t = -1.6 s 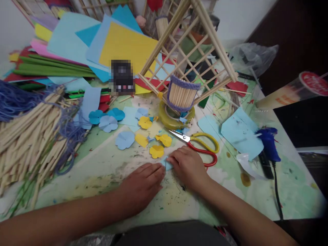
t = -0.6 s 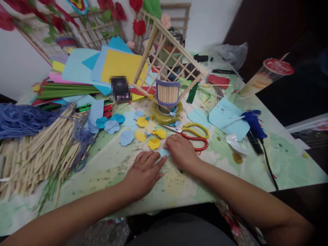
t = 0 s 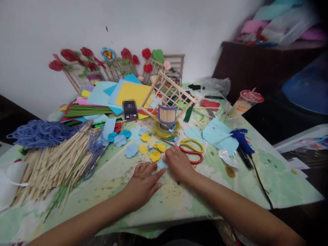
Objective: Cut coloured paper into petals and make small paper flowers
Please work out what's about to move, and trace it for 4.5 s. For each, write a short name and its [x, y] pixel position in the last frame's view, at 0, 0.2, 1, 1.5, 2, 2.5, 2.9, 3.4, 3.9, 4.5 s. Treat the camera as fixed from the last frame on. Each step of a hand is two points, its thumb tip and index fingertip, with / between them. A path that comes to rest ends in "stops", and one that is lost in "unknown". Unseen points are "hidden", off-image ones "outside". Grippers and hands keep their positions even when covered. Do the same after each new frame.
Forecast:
left hand: [158, 182]/[165, 171] [159, 183]/[164, 172] [160, 175]/[164, 172] [146, 146]/[149, 140] [134, 121]/[131, 114] [135, 120]/[131, 114] [134, 119]/[130, 112] [166, 171]/[162, 172] [162, 172]/[160, 174] [165, 182]/[163, 174]
right hand: [165, 160]/[165, 157] [161, 191]/[156, 162] [166, 169]/[162, 169] [167, 166]/[165, 170] [165, 166]/[165, 169] [165, 167]/[164, 169] [165, 166]/[164, 169] [166, 168]/[168, 170] [168, 169]/[168, 170] [165, 164]/[169, 162]

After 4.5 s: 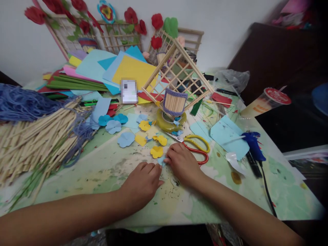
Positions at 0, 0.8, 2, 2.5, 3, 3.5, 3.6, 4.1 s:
small light blue paper piece: [161, 161] [161, 161] [163, 161] [163, 161] [167, 154] [172, 158] [170, 158] [164, 163]
left hand: [162, 181]/[161, 171] [162, 179]/[163, 169] [161, 178]/[163, 169] [163, 174]/[163, 172] [166, 167]/[159, 160] [168, 163]/[166, 165] [169, 164]/[166, 167] [162, 167]/[160, 166]
right hand: [165, 160]/[169, 159] [166, 158]/[168, 159] [168, 153]/[171, 152] [167, 161]/[169, 157] [172, 158]/[175, 161] [174, 159]/[174, 153] [174, 160]/[172, 157] [168, 170]/[165, 165]

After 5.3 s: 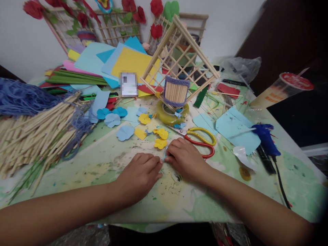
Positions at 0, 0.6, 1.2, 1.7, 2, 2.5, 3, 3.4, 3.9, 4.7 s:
small light blue paper piece: [164, 154] [164, 159] [164, 159] [163, 157] [167, 154] [168, 155] [172, 151] [164, 129] [151, 125] [155, 130]
red and yellow scissors: [187, 134] [187, 134] [187, 134] [187, 134] [187, 134] [187, 134] [187, 134] [187, 136] [191, 130] [183, 144]
left hand: [161, 174]/[162, 166] [160, 172]/[162, 166] [160, 172]/[162, 166] [159, 174]/[165, 163] [158, 172]/[166, 164] [165, 161]/[164, 160] [172, 156]/[170, 157] [166, 134]/[162, 135] [150, 126]/[149, 126] [160, 134]/[156, 131]
right hand: [165, 158]/[169, 158] [166, 153]/[168, 155] [166, 153]/[167, 154] [165, 153]/[170, 151] [172, 148]/[169, 147] [171, 159]/[168, 156] [174, 147]/[173, 151] [193, 141]/[197, 139] [197, 140]/[198, 122] [181, 159]/[185, 136]

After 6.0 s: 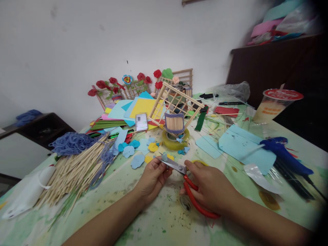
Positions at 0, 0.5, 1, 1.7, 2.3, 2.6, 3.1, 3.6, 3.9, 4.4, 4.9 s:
red and yellow scissors: [187, 173] [187, 173] [188, 173] [188, 174] [189, 168] [189, 169] [189, 169] [189, 170] [189, 171] [190, 165] [189, 169]
left hand: [168, 161]/[166, 160] [167, 162]/[166, 162] [167, 160]/[166, 163] [166, 164]/[163, 169] [163, 157]/[162, 156] [162, 157]/[163, 156] [165, 159]/[162, 158] [165, 160]/[164, 160] [165, 160]/[164, 161] [163, 156]/[161, 153] [165, 160]/[161, 156]
right hand: [183, 189]/[184, 165] [184, 188]/[182, 168] [186, 184]/[183, 170] [186, 186]/[182, 171] [186, 181]/[185, 159] [185, 183]/[185, 160] [185, 184]/[185, 160] [185, 187]/[184, 162] [188, 183]/[185, 163] [187, 177]/[187, 157] [184, 182]/[185, 159]

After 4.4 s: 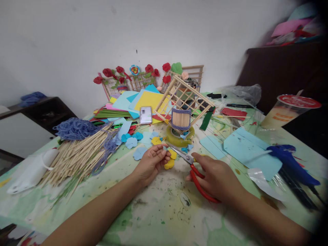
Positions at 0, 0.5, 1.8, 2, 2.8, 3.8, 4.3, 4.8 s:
left hand: [168, 151]/[166, 148] [170, 155]/[166, 151] [171, 158]/[168, 155] [171, 156]/[168, 153] [168, 154]/[164, 149] [172, 155]/[168, 154] stops
right hand: [190, 174]/[191, 155] [187, 179]/[189, 156] [188, 183]/[188, 160] [191, 176]/[190, 156] [188, 180]/[190, 156] [188, 183]/[187, 158] [189, 181]/[188, 158] [191, 180]/[187, 160]

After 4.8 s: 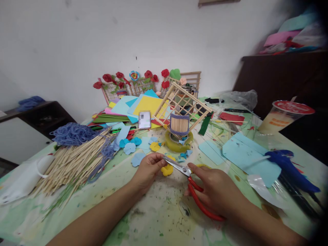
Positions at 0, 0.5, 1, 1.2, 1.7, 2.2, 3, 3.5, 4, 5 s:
left hand: [169, 160]/[167, 159] [168, 160]/[166, 160] [167, 163]/[165, 162] [168, 164]/[165, 164] [165, 157]/[162, 154] [166, 157]/[162, 154] [163, 154]/[160, 152] [162, 155]/[160, 152] [163, 154]/[161, 152] [165, 155]/[165, 153]
right hand: [190, 188]/[186, 166] [193, 186]/[185, 167] [190, 188]/[187, 168] [190, 188]/[187, 168] [191, 180]/[190, 161] [188, 185]/[189, 162] [189, 184]/[189, 161] [189, 185]/[188, 162] [192, 182]/[188, 163] [190, 181]/[190, 160]

